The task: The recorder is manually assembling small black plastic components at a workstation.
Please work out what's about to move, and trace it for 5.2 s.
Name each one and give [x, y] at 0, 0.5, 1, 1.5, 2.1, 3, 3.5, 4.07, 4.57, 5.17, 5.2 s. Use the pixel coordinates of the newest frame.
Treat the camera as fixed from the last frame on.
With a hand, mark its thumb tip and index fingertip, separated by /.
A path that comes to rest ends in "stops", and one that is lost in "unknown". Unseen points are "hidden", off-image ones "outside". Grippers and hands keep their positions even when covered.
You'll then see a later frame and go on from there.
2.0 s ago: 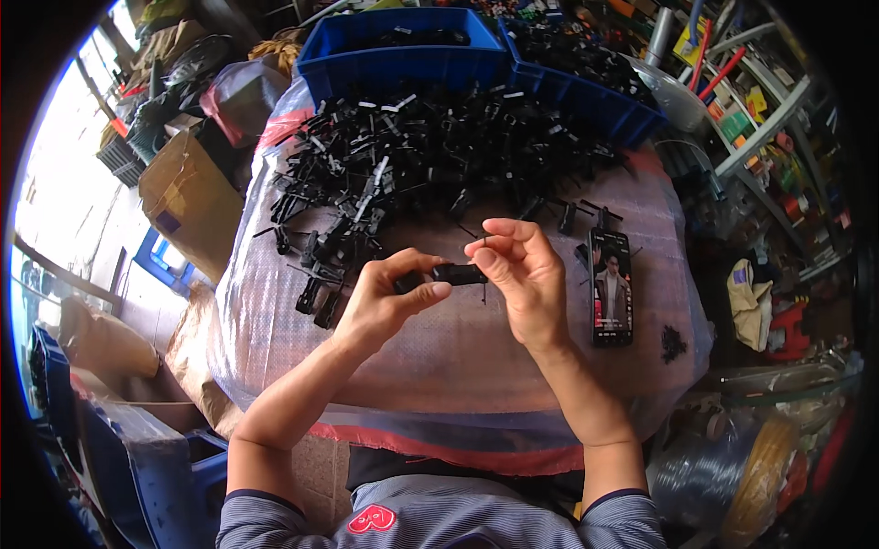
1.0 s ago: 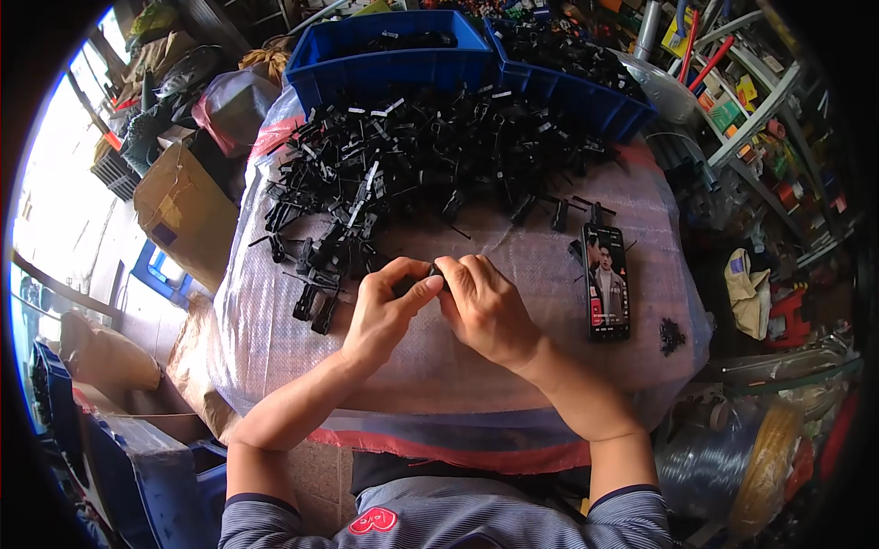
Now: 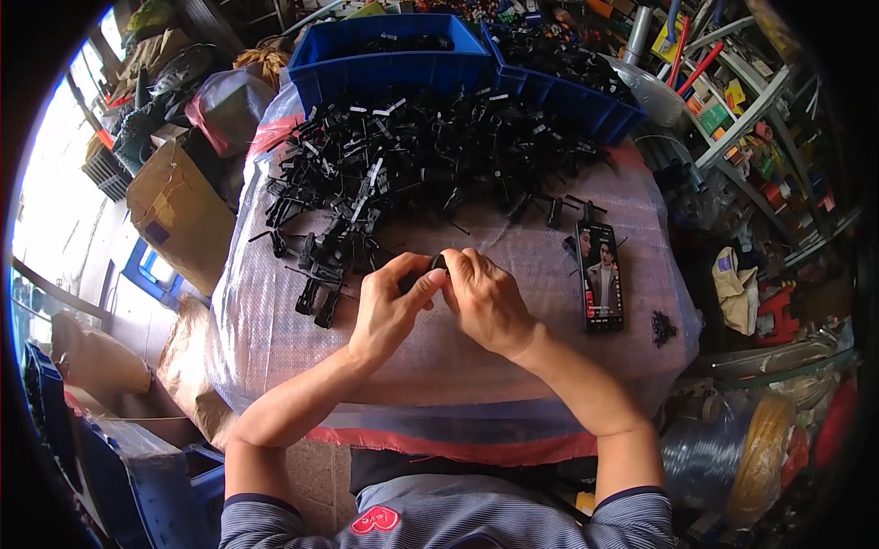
black plastic clip part: [431, 269] [421, 271] [391, 259] [404, 273] [404, 293] [404, 299] hidden hidden hidden hidden hidden
black plastic clip part: [519, 209] [512, 217] [504, 226] [448, 254] [445, 277] [443, 281] [436, 278] [414, 249] [396, 268] hidden hidden
black plastic clip part: [554, 213] [554, 213] [523, 320] [516, 343] [516, 343] [516, 343] [516, 343] [516, 343] [471, 273] [451, 260] [450, 260]
left hand: [439, 271]/[435, 271] [414, 258]/[408, 260] [421, 265]/[417, 245] [449, 282]/[438, 261] [451, 295]/[435, 278] [441, 291]/[430, 276] [445, 279]/[438, 281] [402, 245]/[393, 246] [432, 268]/[434, 264] [440, 274]/[436, 268] [441, 278]/[437, 264]
right hand: [446, 281]/[446, 258] [474, 242]/[472, 198] [503, 215]/[502, 209] [488, 244]/[473, 232] [465, 274]/[463, 265] [457, 284]/[448, 281] [451, 295]/[447, 257] [489, 318]/[470, 269] [484, 288]/[475, 261] [473, 256]/[469, 239] [467, 262]/[462, 247]

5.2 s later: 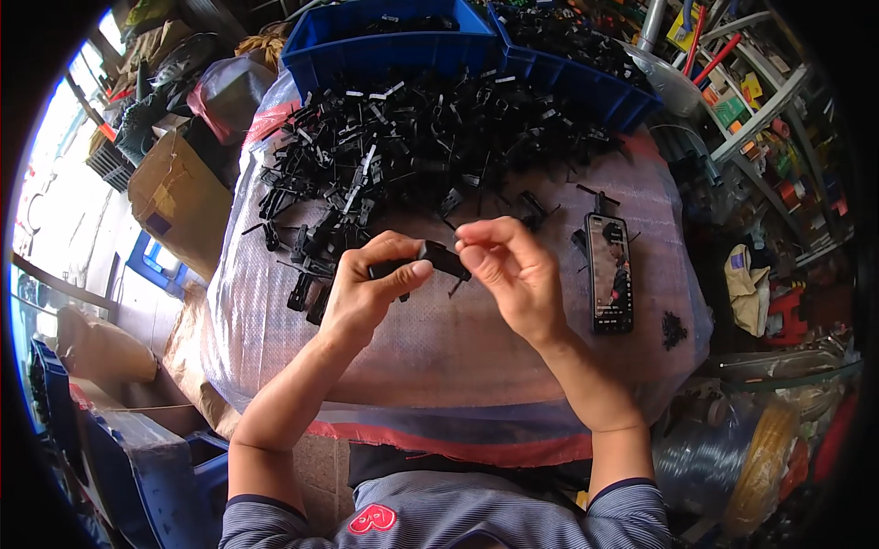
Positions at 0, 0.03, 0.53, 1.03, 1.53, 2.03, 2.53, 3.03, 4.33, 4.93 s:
black plastic clip part: [445, 261] [444, 260] [441, 271] [437, 266] [431, 258] [388, 276] hidden hidden hidden hidden
black plastic clip part: [484, 237] [484, 237] [484, 237] [484, 237] [476, 239] [467, 241] [442, 257] [441, 267] [430, 267] [407, 235]
black plastic clip part: [532, 211] [532, 211] [532, 211] [532, 211] [532, 211] [532, 211] [532, 211] [532, 211] [532, 211] [490, 257]
left hand: [437, 271]/[434, 263] [439, 275]/[436, 259] [435, 282]/[436, 257] [433, 270]/[434, 267] [414, 251]/[409, 256] [387, 238]/[399, 228] [427, 267]/[412, 253] [440, 283]/[427, 272] [434, 273]/[426, 270] [395, 234]/[388, 232]
right hand: [473, 252]/[470, 233] [467, 259]/[462, 242] [457, 263]/[451, 266] [449, 284]/[442, 243] [447, 264]/[444, 216] [459, 259]/[459, 225] [484, 242]/[457, 235] [462, 265]/[454, 247] [442, 283]/[436, 248] [473, 272]/[471, 211]

